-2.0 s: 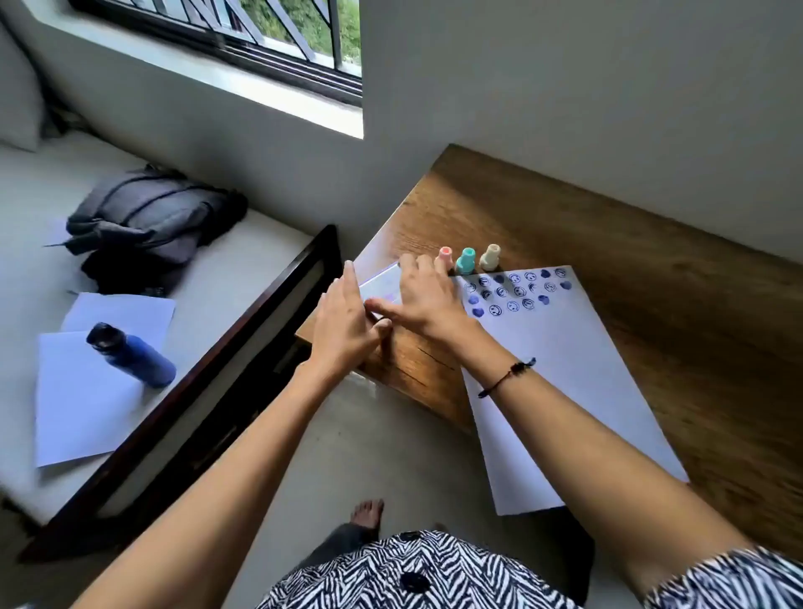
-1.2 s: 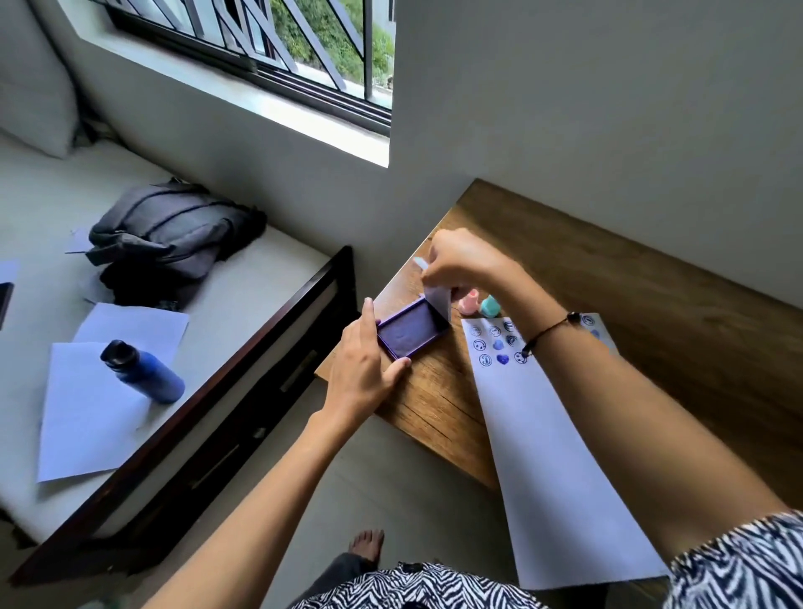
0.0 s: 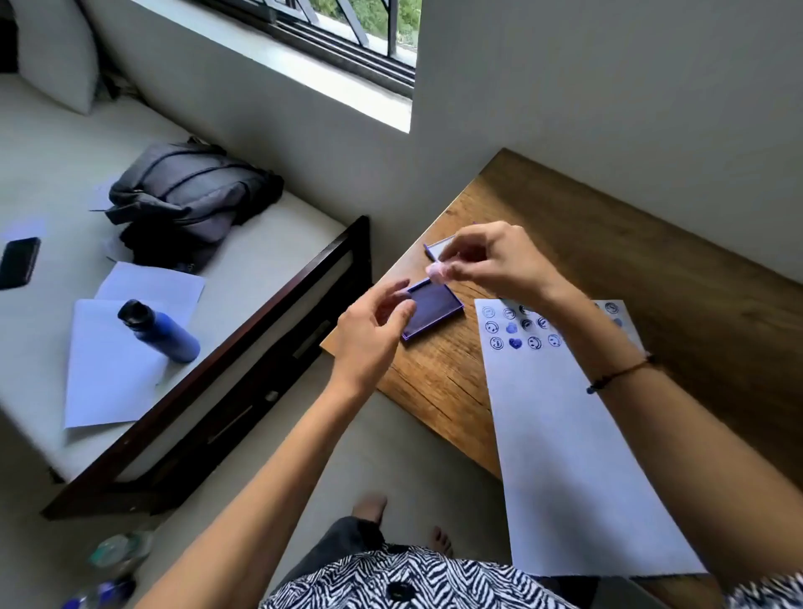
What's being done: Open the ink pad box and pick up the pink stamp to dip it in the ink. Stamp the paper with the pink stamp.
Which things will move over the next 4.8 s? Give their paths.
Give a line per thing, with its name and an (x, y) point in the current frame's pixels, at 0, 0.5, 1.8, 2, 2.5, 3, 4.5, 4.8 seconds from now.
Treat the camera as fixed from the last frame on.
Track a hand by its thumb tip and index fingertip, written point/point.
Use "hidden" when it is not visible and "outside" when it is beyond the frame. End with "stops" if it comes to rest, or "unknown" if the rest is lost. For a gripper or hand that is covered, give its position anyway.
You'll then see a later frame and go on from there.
pink stamp: (439, 270) (415, 305) (494, 296) (505, 295) (623, 332) (612, 324) (634, 370) (628, 377)
pink stamp cap: (433, 272) (402, 306) (388, 314) (433, 318) hidden hidden (602, 360) (608, 372)
left hand: (410, 302)/(410, 277) (405, 308)/(412, 303) (397, 314)/(406, 321) (436, 318)/(441, 323) (595, 380)/(572, 370) (593, 378)/(575, 368) (608, 364)/(610, 358) (616, 370)/(616, 375)
right hand: (439, 268)/(443, 263) (414, 301)/(412, 290) (422, 294)/(411, 293) (505, 291)/(506, 286) (624, 330)/(622, 325) (621, 329)/(618, 321) (634, 355)/(627, 353) (626, 364)/(619, 362)

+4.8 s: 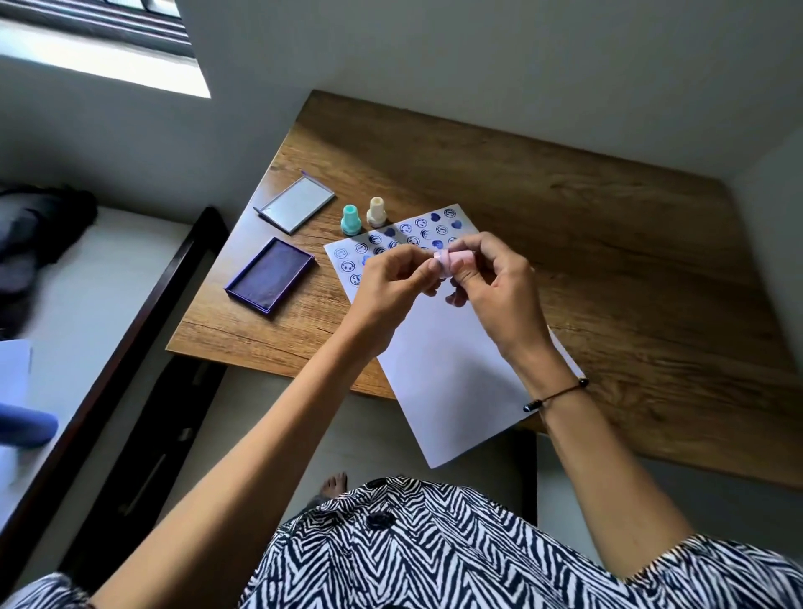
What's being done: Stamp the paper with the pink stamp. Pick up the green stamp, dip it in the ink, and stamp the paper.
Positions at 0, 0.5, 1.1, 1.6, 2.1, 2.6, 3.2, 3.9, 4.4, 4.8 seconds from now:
pink stamp: (455, 261) (546, 263) (553, 269) stops
green stamp: (350, 220) (350, 220) (350, 220) (339, 221) (324, 240) (268, 252) (324, 218) (472, 225) (465, 233) (466, 232)
green stamp cap: hidden hidden hidden (333, 225) (306, 264) (233, 303) (297, 277) (452, 268) stops
left hand: (445, 259)/(447, 264) (463, 260)/(468, 262) (378, 256)/(392, 255) (326, 254)/(331, 244) (305, 258)/(315, 258) (223, 298)/(234, 294) (291, 272)/(302, 272) (451, 269)/(445, 266) stops
right hand: (451, 251)/(446, 252) (554, 255)/(548, 253) (412, 223)/(402, 204) (346, 211)/(340, 209) (332, 238)/(315, 233) (275, 249)/(260, 247) (322, 219)/(317, 208) (474, 222)/(470, 217) (472, 230)/(460, 225) (468, 232)/(461, 226)

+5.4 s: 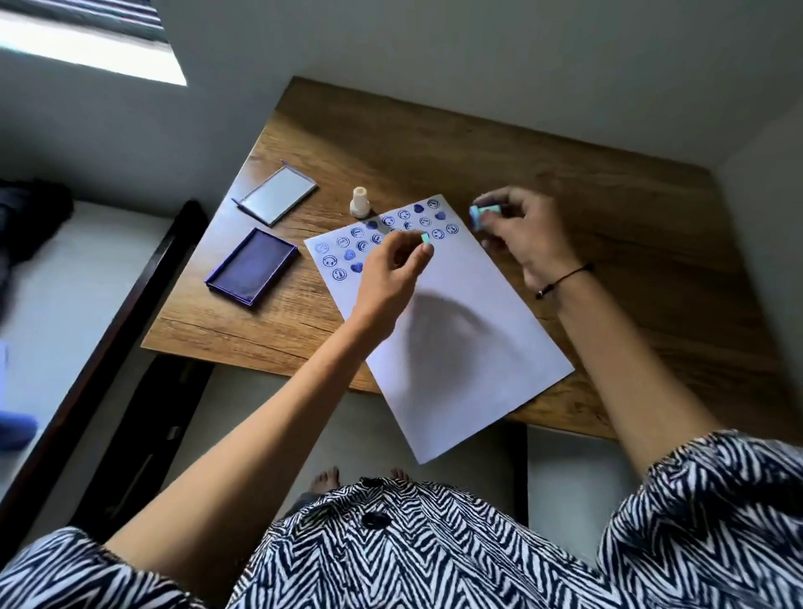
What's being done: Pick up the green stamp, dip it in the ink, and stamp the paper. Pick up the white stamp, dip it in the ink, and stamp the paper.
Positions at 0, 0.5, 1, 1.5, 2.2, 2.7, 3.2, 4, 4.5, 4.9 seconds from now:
green stamp: (483, 213) (421, 230) (444, 245) (567, 270) (560, 291) stops
white stamp: (360, 202) (360, 202) (360, 202) (360, 202) (360, 202) (301, 239) (246, 271) (315, 265) (354, 261) (352, 284)
green stamp cap: (425, 239) (407, 234) (430, 248) hidden hidden hidden hidden hidden hidden hidden
white stamp cap: hidden hidden hidden hidden hidden (291, 245) (228, 280) (201, 294) (350, 330) (357, 337)
left hand: (429, 244)/(429, 242) (407, 233)/(414, 237) (427, 244)/(438, 252) (472, 258)/(488, 273) (368, 232)/(388, 242) (281, 249)/(289, 241) (230, 274)/(241, 276) (195, 286)/(205, 294) (359, 334)/(353, 325) (364, 341)/(349, 334)
right hand: (479, 215)/(473, 203) (419, 226)/(416, 215) (438, 242)/(439, 229) (574, 263)/(573, 252) (404, 198)/(400, 183) (304, 238)/(298, 232) (247, 265)/(234, 259) (252, 244)/(240, 248) (348, 267)/(340, 260) (349, 280)/(347, 272)

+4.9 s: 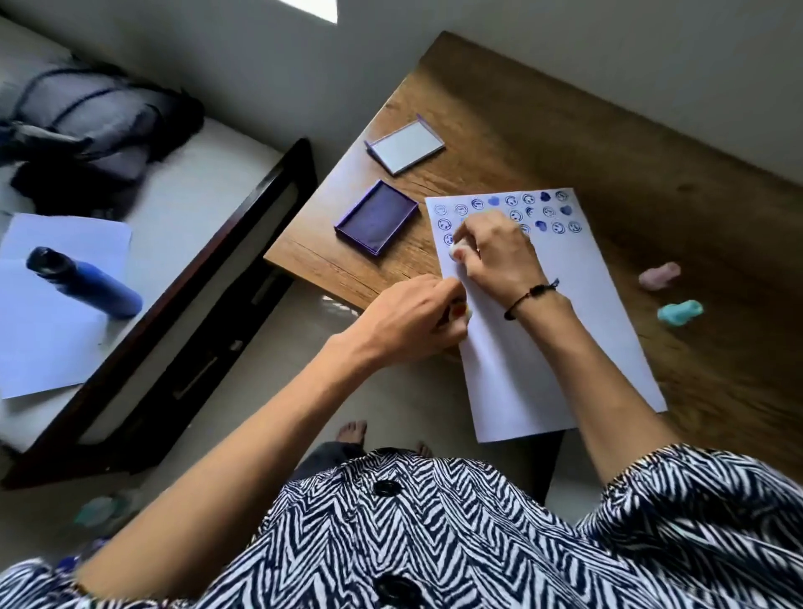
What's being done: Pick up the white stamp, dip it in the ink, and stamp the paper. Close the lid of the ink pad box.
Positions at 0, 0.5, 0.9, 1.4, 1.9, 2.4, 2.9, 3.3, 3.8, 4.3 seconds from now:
ink pad lid: (405, 146) (405, 146) (405, 146) (405, 146) (405, 146) (405, 146) (405, 146) (418, 142) (439, 126) (381, 211)
white stamp: (458, 251) (480, 241) (500, 232) (499, 265) (528, 271) (639, 248) stops
white stamp cap: (460, 301) (466, 312) (465, 313) (467, 268) (511, 268) hidden hidden hidden hidden hidden
left hand: (467, 307)/(452, 296) (462, 308)/(450, 294) (467, 311)/(451, 305) (469, 270)/(479, 262) (513, 269)/(519, 269) (584, 252)/(598, 256) (499, 183)/(502, 170) (409, 161)/(383, 136) (437, 158)/(408, 120) (325, 201)/(341, 166)
right hand: (460, 245)/(459, 238) (454, 243)/(450, 241) (495, 229)/(496, 222) (493, 257)/(493, 248) (518, 265)/(523, 255) (652, 237)/(640, 233) (594, 168)/(591, 151) (456, 149)/(452, 146) (467, 73)/(419, 121) (364, 240)/(390, 196)

